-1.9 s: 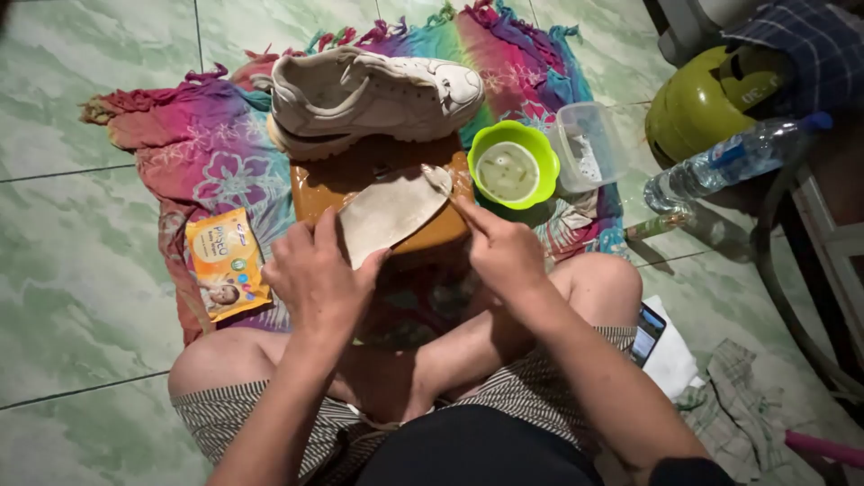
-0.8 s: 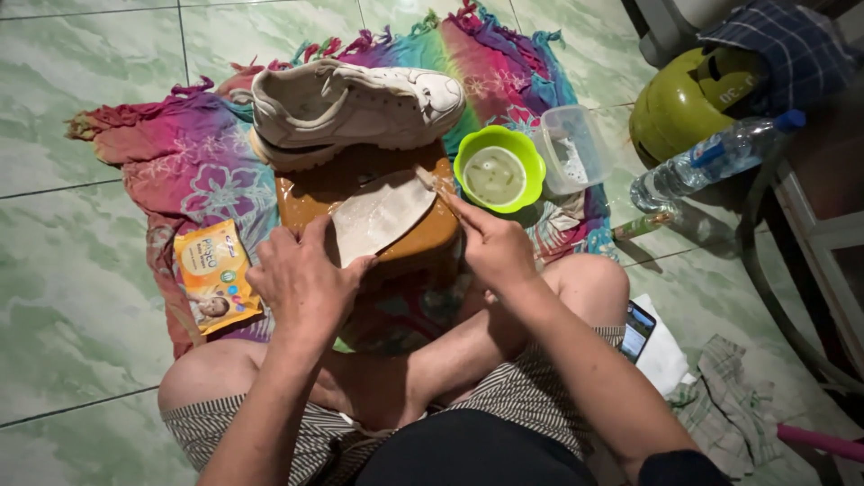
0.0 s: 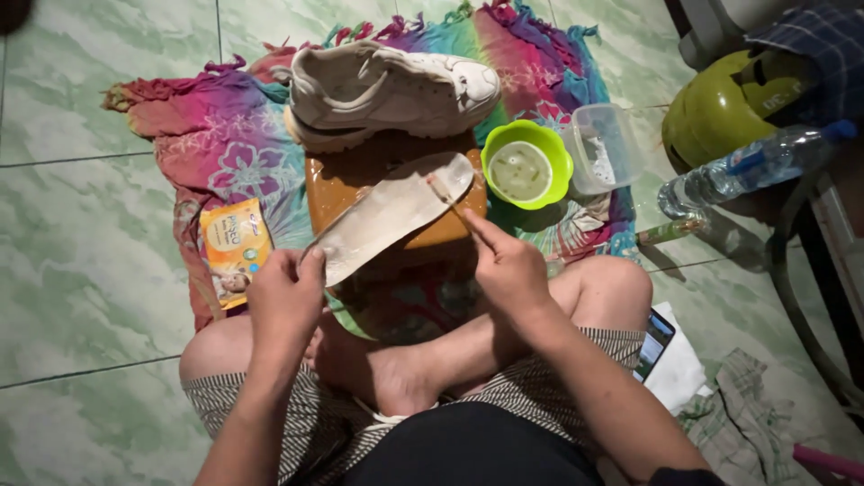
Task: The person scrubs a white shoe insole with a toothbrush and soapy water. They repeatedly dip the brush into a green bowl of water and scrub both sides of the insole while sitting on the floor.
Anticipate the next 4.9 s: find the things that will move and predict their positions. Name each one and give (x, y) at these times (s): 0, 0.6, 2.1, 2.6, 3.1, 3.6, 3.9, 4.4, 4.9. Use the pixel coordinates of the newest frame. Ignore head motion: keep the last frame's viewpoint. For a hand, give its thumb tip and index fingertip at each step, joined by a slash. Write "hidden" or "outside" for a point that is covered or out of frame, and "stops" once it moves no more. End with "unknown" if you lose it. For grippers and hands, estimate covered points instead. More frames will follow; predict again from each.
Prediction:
white shoe insole: (385, 216) (399, 205) (401, 201) (404, 210) (398, 218) (394, 212) (385, 217) (399, 212) (396, 212)
toothbrush: (460, 211) (394, 255) (402, 234) (396, 251) (388, 282) (399, 276) (490, 202) (397, 271) (408, 250)
left hand: (321, 255)/(314, 271) (306, 234)/(326, 235) (337, 264)/(331, 238) (326, 253)/(327, 249) (342, 252)/(328, 243) (341, 262)/(331, 242) (328, 267)/(319, 248) (312, 244)/(337, 234) (348, 283)/(339, 248)
right hand: (479, 242)/(464, 213) (426, 291)/(393, 260) (424, 259)/(406, 235) (422, 273)/(397, 251) (415, 307)/(391, 283) (434, 304)/(413, 281) (507, 228)/(492, 204) (429, 294)/(406, 275) (436, 273)/(414, 249)

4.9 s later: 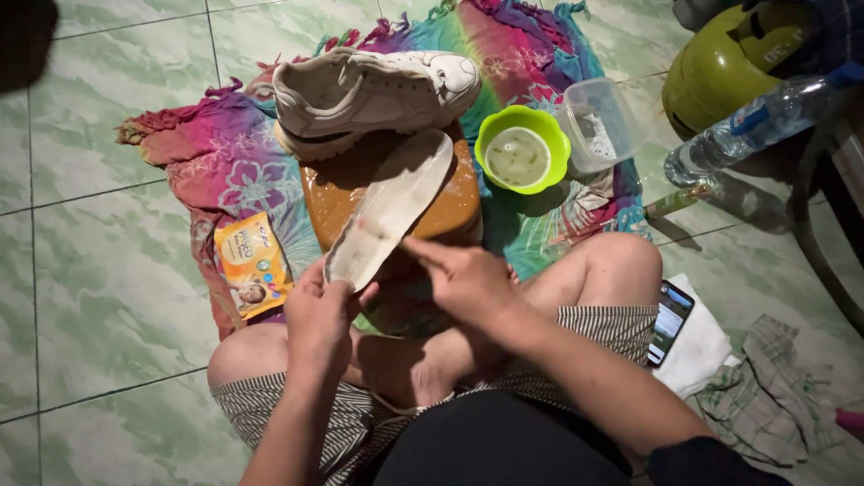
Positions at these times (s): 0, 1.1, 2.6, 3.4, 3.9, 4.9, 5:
white shoe insole: (389, 209) (375, 239) (390, 221) (392, 217) (390, 222) stops
toothbrush: (402, 244) (441, 211) (412, 231) (443, 218) (468, 218) (428, 223) (448, 193)
left hand: (349, 282)/(338, 250) (326, 283)/(326, 267) (334, 267)/(332, 267) (320, 254)/(331, 268) (322, 253)/(331, 270) (336, 272)/(339, 285) (335, 273)/(340, 286)
right hand: (432, 264)/(408, 243) (471, 235)/(445, 208) (438, 255)/(404, 235) (465, 239)/(435, 215) (489, 243)/(468, 219) (452, 245)/(424, 225) (471, 217)/(444, 195)

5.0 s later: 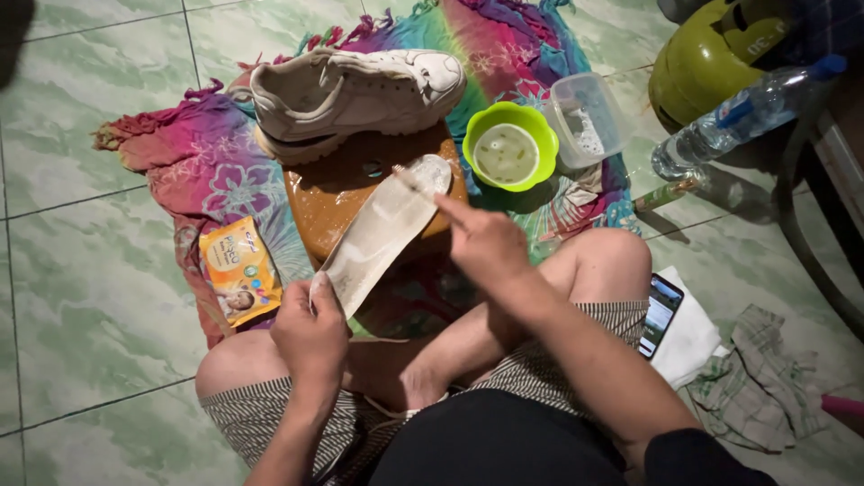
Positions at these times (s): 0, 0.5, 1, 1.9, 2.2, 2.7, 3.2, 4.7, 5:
white shoe insole: (379, 234) (378, 238) (377, 237) (384, 209) (373, 211) (378, 222) (350, 232) (390, 217) (385, 220)
toothbrush: (435, 197) (453, 216) (472, 211) (358, 286) (376, 270) (410, 247) (497, 188) (432, 223) (422, 237)
left hand: (323, 281)/(329, 294) (316, 277)/(318, 289) (314, 276)/(319, 291) (270, 266)/(317, 253) (295, 264)/(318, 246) (322, 275)/(321, 261) (300, 312)/(291, 277) (370, 262)/(335, 224) (370, 262)/(331, 227)
right hand: (459, 220)/(431, 199) (480, 244)/(460, 219) (495, 238)/(478, 211) (392, 307)/(363, 286) (405, 292)/(375, 270) (445, 271)/(421, 249) (517, 213)/(507, 189) (467, 251)/(426, 224) (466, 272)/(424, 238)

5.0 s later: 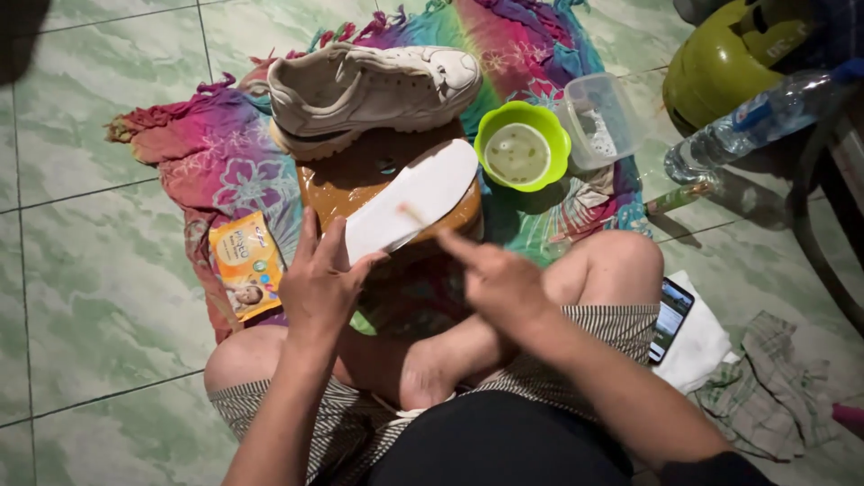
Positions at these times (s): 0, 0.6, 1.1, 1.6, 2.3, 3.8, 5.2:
white shoe insole: (398, 212) (393, 218) (394, 219) (391, 227) (397, 216) (410, 190) (312, 226)
toothbrush: (435, 231) (467, 183) (465, 183) (489, 183) (405, 227) (438, 233) (491, 207)
left hand: (382, 255)/(343, 218) (374, 273)/(335, 234) (366, 275)/(336, 239) (366, 281)/(331, 248) (377, 274)/(339, 235) (359, 225)/(354, 272) (338, 216)/(350, 275)
right hand: (478, 268)/(437, 232) (493, 214)/(467, 187) (492, 214)/(466, 181) (510, 210)/(494, 187) (438, 251)/(403, 230) (469, 259)/(442, 239) (509, 239)/(493, 210)

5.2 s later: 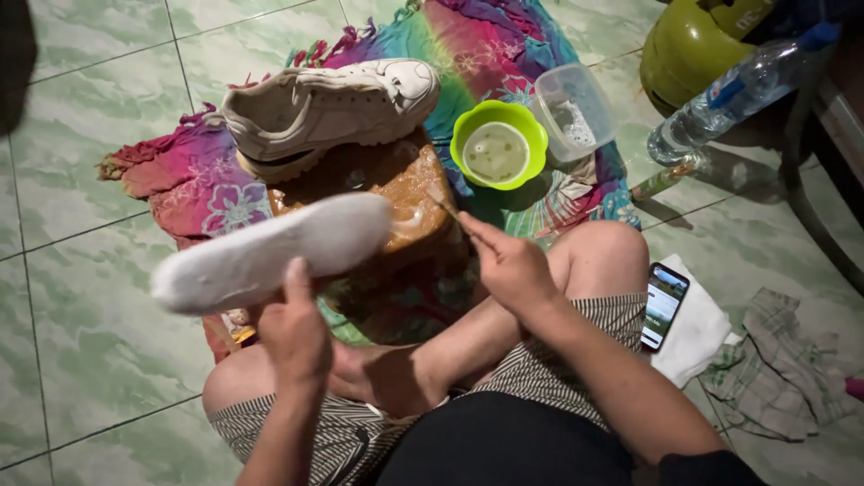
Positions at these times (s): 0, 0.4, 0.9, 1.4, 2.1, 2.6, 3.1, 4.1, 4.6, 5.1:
white shoe insole: (274, 252) (373, 200) (390, 214) (373, 208) (369, 208) (374, 216) (357, 234) (392, 219) (401, 221) (406, 229)
toothbrush: (456, 215) (465, 247) (446, 245) (383, 259) (428, 210) (430, 221) (450, 210) (448, 222) (482, 200) (465, 228)
left hand: (296, 241)/(320, 295) (351, 231)/(349, 166) (374, 211)/(369, 190) (357, 260)/(328, 229) (326, 277)/(328, 234) (312, 286)/(324, 253) (295, 294)/(312, 268) (384, 250)/(362, 247) (386, 252)/(379, 228) (418, 246)/(418, 245)
right hand: (478, 244)/(458, 218) (480, 275)/(466, 247) (474, 271)/(455, 251) (425, 285)/(389, 259) (454, 238)/(435, 213) (454, 244)/(432, 222) (469, 234)/(454, 210) (472, 250)/(458, 228) (499, 230)/(485, 200) (485, 251)/(467, 225)

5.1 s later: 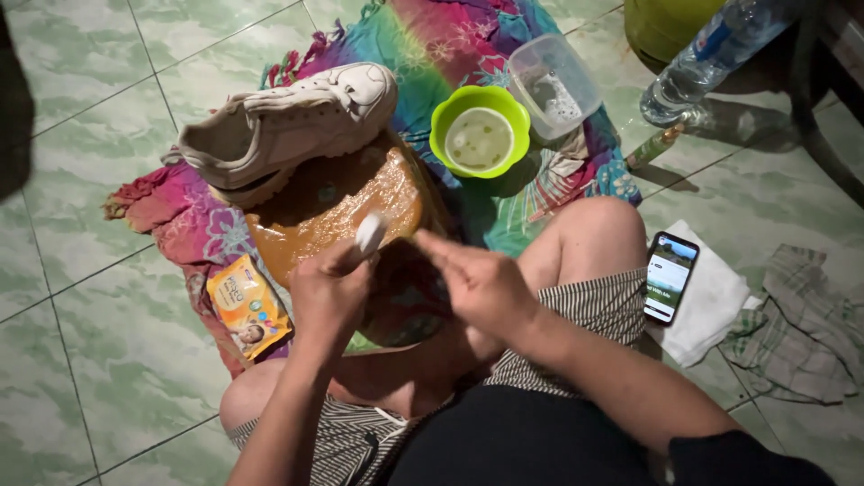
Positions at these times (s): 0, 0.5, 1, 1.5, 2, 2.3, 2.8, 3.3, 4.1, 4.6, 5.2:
white shoe insole: (362, 246) (343, 242) (329, 249) (344, 259) (339, 266) (335, 271) (334, 290) (334, 297) (273, 246) (313, 232) (315, 231)
toothbrush: (414, 239) (375, 267) (394, 217) (397, 223) (390, 249) (380, 258) (360, 278) (350, 238) (443, 154) (325, 279) (359, 226)
left hand: (378, 261)/(376, 260) (344, 263)/(347, 250) (331, 278)/(325, 240) (336, 253)/(305, 230) (340, 259)/(303, 241) (324, 269)/(289, 260) (309, 263)/(282, 243) (324, 269)/(305, 244) (237, 336)/(202, 315) (296, 323)/(265, 258) (322, 283)/(270, 263)
right hand: (441, 259)/(415, 236) (409, 288)/(386, 267) (430, 244)/(405, 220) (433, 253)/(411, 226) (427, 278)/(406, 252) (413, 284)/(392, 261) (385, 297)/(361, 272) (386, 227)/(361, 227) (476, 172)/(464, 162) (385, 303)/(322, 285) (405, 259)/(355, 231)

